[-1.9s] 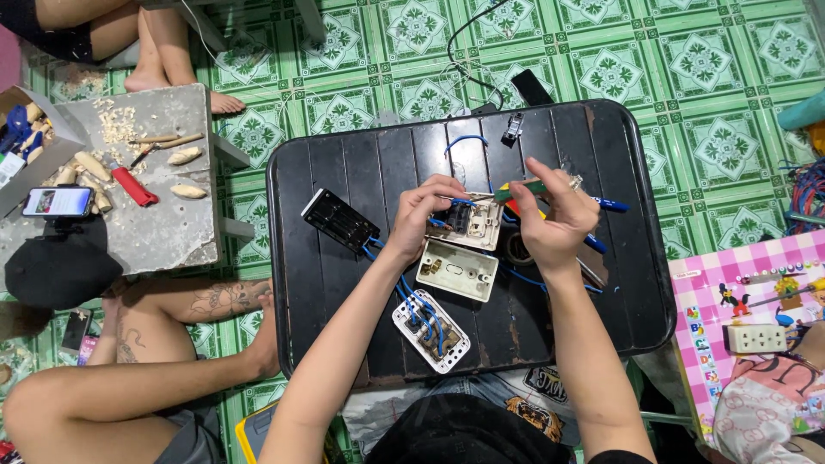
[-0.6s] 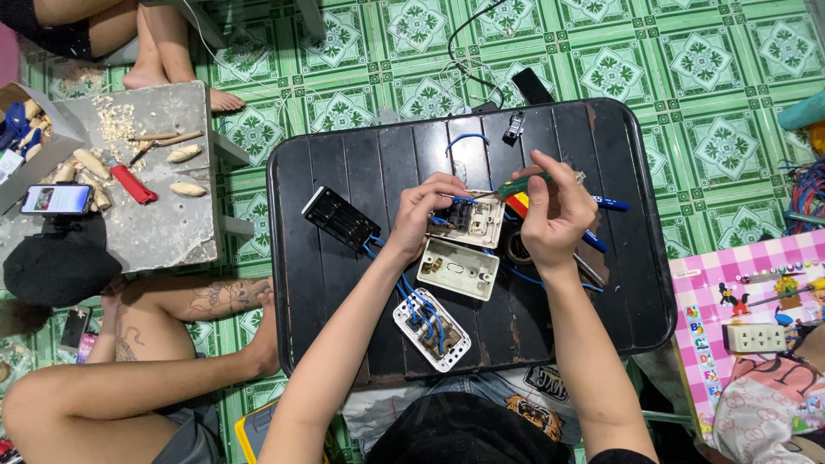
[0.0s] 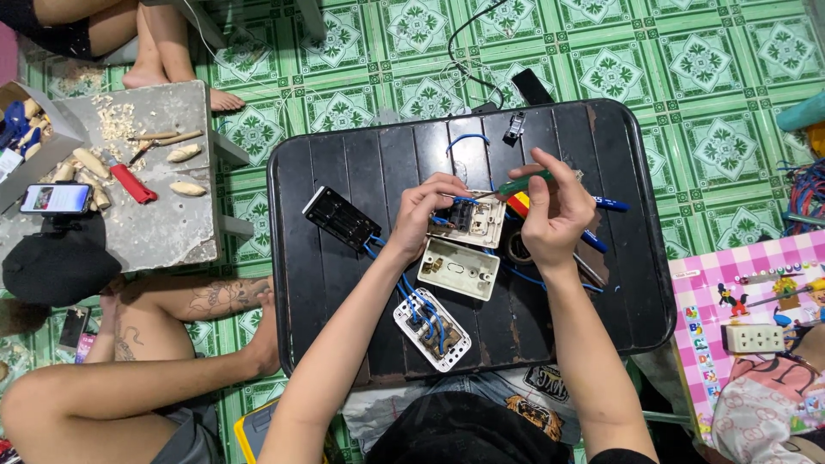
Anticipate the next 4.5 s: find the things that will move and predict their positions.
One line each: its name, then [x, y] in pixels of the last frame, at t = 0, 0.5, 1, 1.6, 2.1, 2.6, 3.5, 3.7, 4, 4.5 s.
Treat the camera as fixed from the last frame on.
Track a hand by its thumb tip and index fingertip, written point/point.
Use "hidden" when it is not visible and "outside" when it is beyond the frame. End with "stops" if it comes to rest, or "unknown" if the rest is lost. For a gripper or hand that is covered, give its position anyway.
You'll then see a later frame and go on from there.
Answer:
right hand: [538, 173]/[536, 149] [540, 174]/[538, 146] [528, 174]/[529, 159] [528, 171]/[530, 153] [521, 174]/[534, 150] [514, 174]/[531, 148] [516, 172]/[526, 152] [515, 172]/[525, 152] [527, 170]/[537, 150] [522, 171]/[534, 155]

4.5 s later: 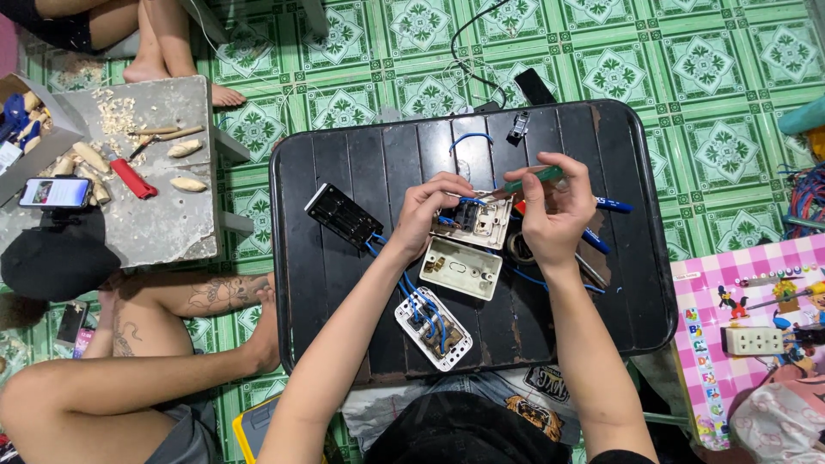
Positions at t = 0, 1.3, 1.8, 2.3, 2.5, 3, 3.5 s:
green-handled screwdriver: [521, 183] hidden hidden hidden hidden [502, 193] [505, 197]
left hand: [457, 201]/[474, 194] [455, 203]/[474, 202] [462, 197]/[481, 190] [458, 197]/[476, 190] [457, 203]/[474, 189] [478, 215]/[476, 194] [481, 218]/[478, 202]
right hand: [527, 171]/[539, 155] [618, 284]/[627, 296] unknown

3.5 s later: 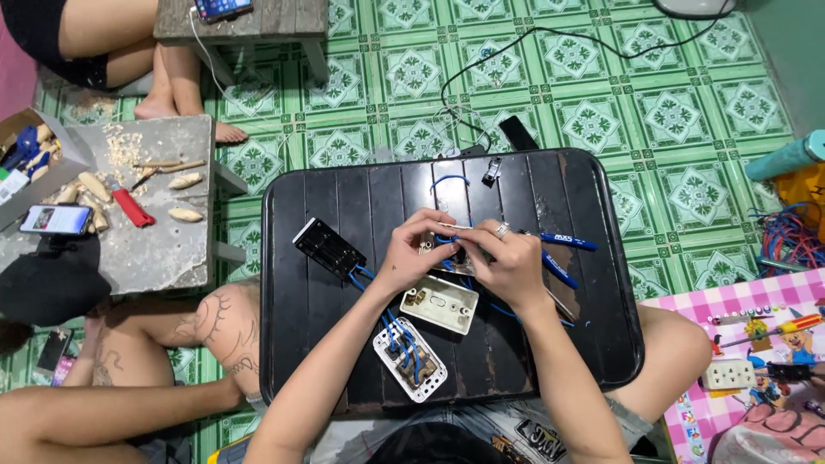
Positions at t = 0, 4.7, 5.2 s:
left hand: [460, 250]/[457, 235] [438, 230]/[438, 227] [435, 227]/[438, 222]

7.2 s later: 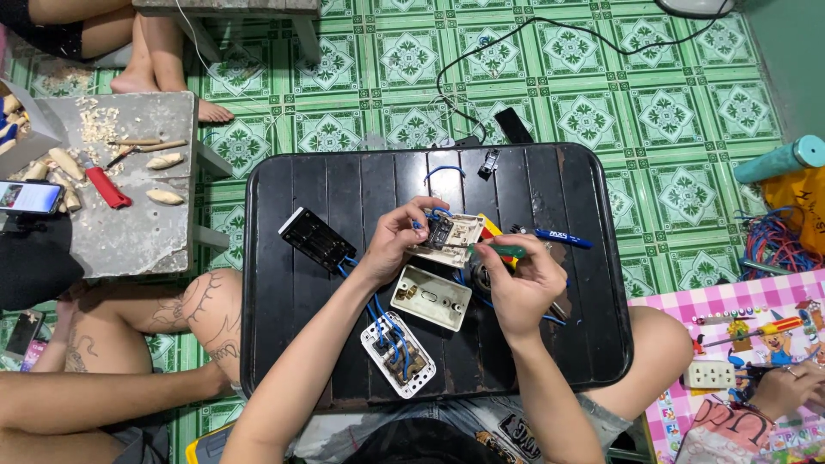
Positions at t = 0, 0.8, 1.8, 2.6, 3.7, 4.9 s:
green-handled screwdriver: [496, 249] [492, 247] [482, 246] [476, 251] [485, 237] [485, 208]
cream switch plate with blue wires: [447, 236] [448, 235] [445, 229] [442, 226] [443, 238] [441, 214]
left hand: [428, 236]/[426, 237] [436, 242]/[428, 239] [429, 235]/[421, 234] [419, 232]/[420, 232] [431, 236]/[427, 233] [419, 209]/[426, 215]
right hand: [477, 243]/[495, 242] [476, 241]/[505, 220] [484, 246]/[498, 228] [477, 255]/[490, 245] [483, 238]/[510, 217] [485, 208]/[508, 196]

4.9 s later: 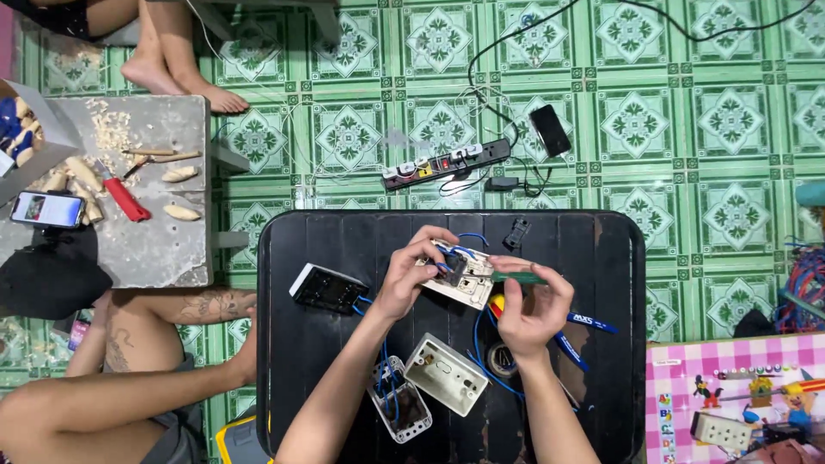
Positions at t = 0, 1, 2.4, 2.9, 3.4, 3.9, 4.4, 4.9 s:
green-handled screwdriver: [508, 276] [514, 246] [504, 244] [507, 242] [508, 241] [507, 246] stops
cream switch plate with blue wires: [460, 275] [466, 243] [462, 234] stops
left hand: [439, 269]/[445, 273] [446, 236]/[452, 241] [440, 230]/[445, 234] [442, 229]/[449, 234] stops
right hand: [507, 275]/[532, 266] [515, 245]/[532, 233] [516, 243]/[532, 222] [522, 239]/[539, 216] [516, 241]/[534, 220] [523, 246]/[537, 224] [521, 242]/[526, 229] [524, 246]/[523, 228]

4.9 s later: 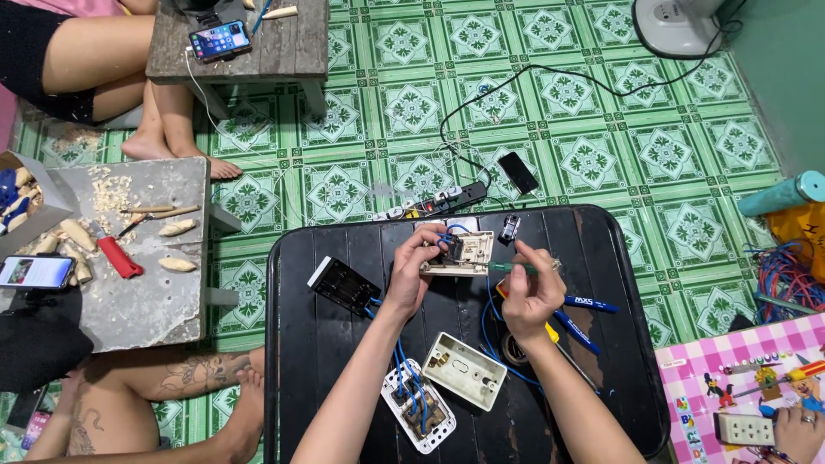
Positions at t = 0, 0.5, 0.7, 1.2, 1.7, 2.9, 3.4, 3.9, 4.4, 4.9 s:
green-handled screwdriver: [501, 267] [503, 269] [504, 269] [538, 280] [495, 279] [508, 270] [506, 270] hidden hidden hidden
cream switch plate with blue wires: [458, 253] [459, 254] [460, 253] [459, 252] [458, 251] [490, 248] [490, 247] [489, 253] [483, 256] [477, 255]
left hand: [437, 250]/[444, 254] [440, 251]/[447, 254] [439, 251]/[447, 254] [443, 254]/[443, 255] [445, 257]/[434, 259] [472, 265]/[470, 253] [470, 264]/[468, 262] [469, 266]/[469, 267] [472, 276]/[467, 271] [476, 270]/[459, 210]
right hand: [518, 261]/[516, 242] [514, 264]/[523, 238] [512, 267]/[528, 241] [541, 268]/[567, 228] [462, 289]/[478, 250] [483, 263]/[492, 276] [480, 262]/[486, 273] [483, 267]/[484, 277] [480, 273]/[483, 283] [485, 275]/[501, 283]

